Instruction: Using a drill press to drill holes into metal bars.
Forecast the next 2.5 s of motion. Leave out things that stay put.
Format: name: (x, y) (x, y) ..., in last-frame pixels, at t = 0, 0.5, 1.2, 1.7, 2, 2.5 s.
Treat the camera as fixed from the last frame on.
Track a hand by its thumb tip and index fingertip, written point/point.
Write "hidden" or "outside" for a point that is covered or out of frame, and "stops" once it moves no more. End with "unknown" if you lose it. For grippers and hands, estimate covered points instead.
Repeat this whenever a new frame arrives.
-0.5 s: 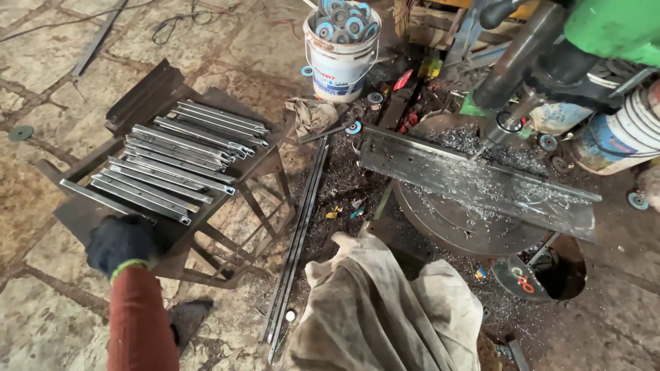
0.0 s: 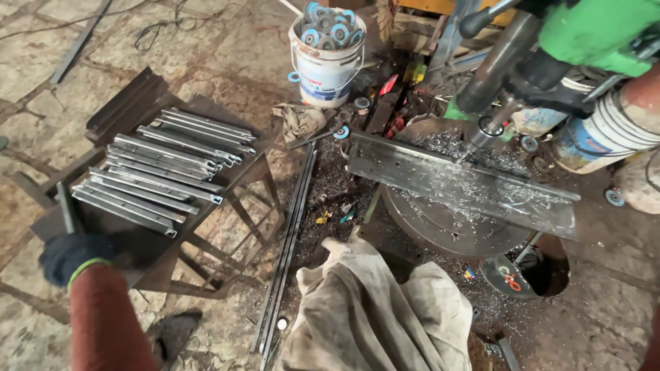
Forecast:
square steel bar: (71, 218) (121, 170) (428, 169) (424, 168) stops
left hand: (94, 229)/(83, 223) (165, 216)/(165, 204) (408, 172)/(414, 162) (408, 170)/(408, 153) (420, 176)/(426, 165) (421, 175)/(422, 166)

